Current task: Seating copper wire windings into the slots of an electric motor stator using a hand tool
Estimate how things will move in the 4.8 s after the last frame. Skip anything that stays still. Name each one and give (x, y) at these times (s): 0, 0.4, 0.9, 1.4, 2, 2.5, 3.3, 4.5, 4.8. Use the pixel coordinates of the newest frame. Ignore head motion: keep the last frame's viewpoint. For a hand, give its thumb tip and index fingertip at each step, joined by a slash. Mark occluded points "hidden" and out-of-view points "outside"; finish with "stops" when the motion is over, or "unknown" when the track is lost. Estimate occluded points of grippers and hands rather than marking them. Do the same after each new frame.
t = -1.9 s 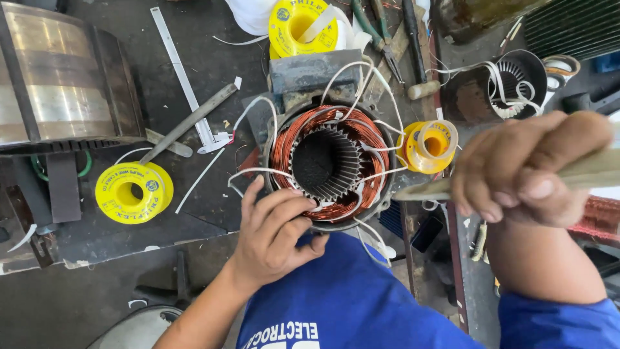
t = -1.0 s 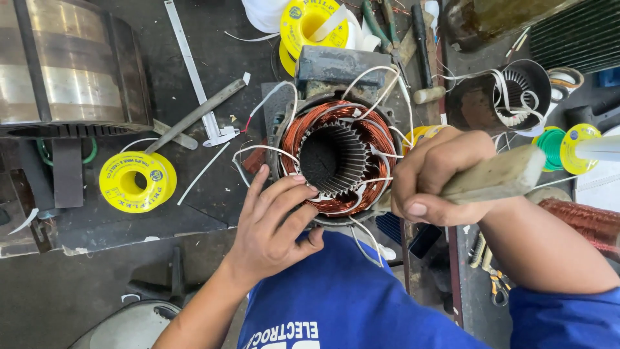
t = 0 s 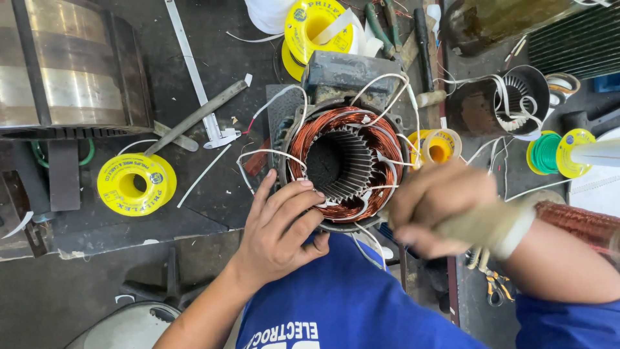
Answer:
long flat beige tamping stick: (460, 223) (467, 203) (451, 270) (478, 209) (423, 276) (423, 273) (489, 244) (506, 220) (444, 212)
left hand: (329, 227)/(319, 215) (330, 229)/(320, 214) (331, 231)/(318, 215) (338, 247)/(306, 231) (345, 251)/(311, 225) (349, 248)/(314, 224) (350, 247)/(303, 225) (346, 253)/(348, 214) (354, 237)/(357, 191)
right hand: (396, 238)/(426, 232) (425, 226)/(449, 216) (405, 265)/(438, 260) (449, 218)/(461, 212) (386, 281)/(392, 280) (380, 265)/(370, 262) (489, 257)/(478, 235) (432, 241)/(456, 228) (380, 235)/(416, 228)

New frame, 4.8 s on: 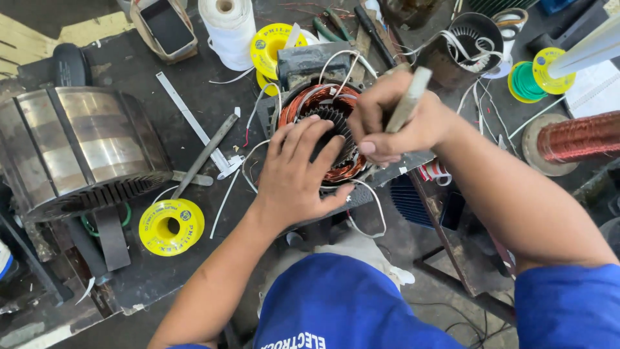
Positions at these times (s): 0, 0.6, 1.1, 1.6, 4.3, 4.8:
motor stator with copper windings: (323, 134) (342, 139) (335, 137) (331, 135) (306, 142) (306, 142)
long flat beige tamping stick: (400, 114) (503, 124) (444, 121) (412, 171) (460, 163) (472, 150)
left hand: (353, 182)/(341, 142) (335, 123)/(338, 94) (243, 142)/(255, 130) (270, 181)/(265, 149) unknown
right hand: (359, 152)/(388, 140) (458, 132)/(463, 135) (418, 130)/(420, 123) (389, 172)/(387, 147) (446, 172)/(437, 158) (449, 151)/(441, 138)

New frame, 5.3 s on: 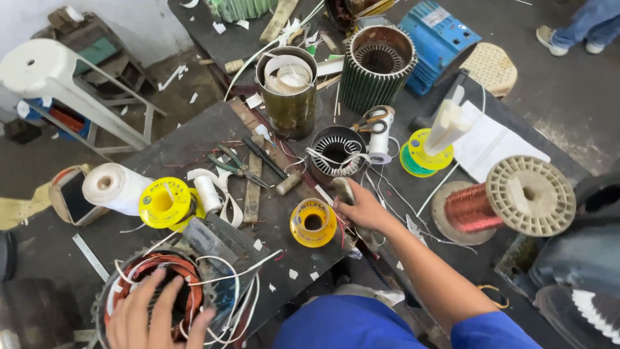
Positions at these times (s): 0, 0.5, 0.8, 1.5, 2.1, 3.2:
motor stator with copper windings: (158, 299) (162, 305) (163, 300) (165, 300) (176, 293) (187, 278)
long flat beige tamping stick: (347, 197) (265, 233) (247, 248) (250, 244) (258, 229) (236, 338)
left hand: (210, 302)/(178, 278) (197, 298)/(164, 271) (174, 326)/(155, 283) (187, 330)/(174, 280) outside outside
right hand: (335, 200)/(332, 188) (254, 254)/(227, 216) (236, 268)/(214, 233) (233, 260)/(216, 227) (240, 237)/(228, 214) outside

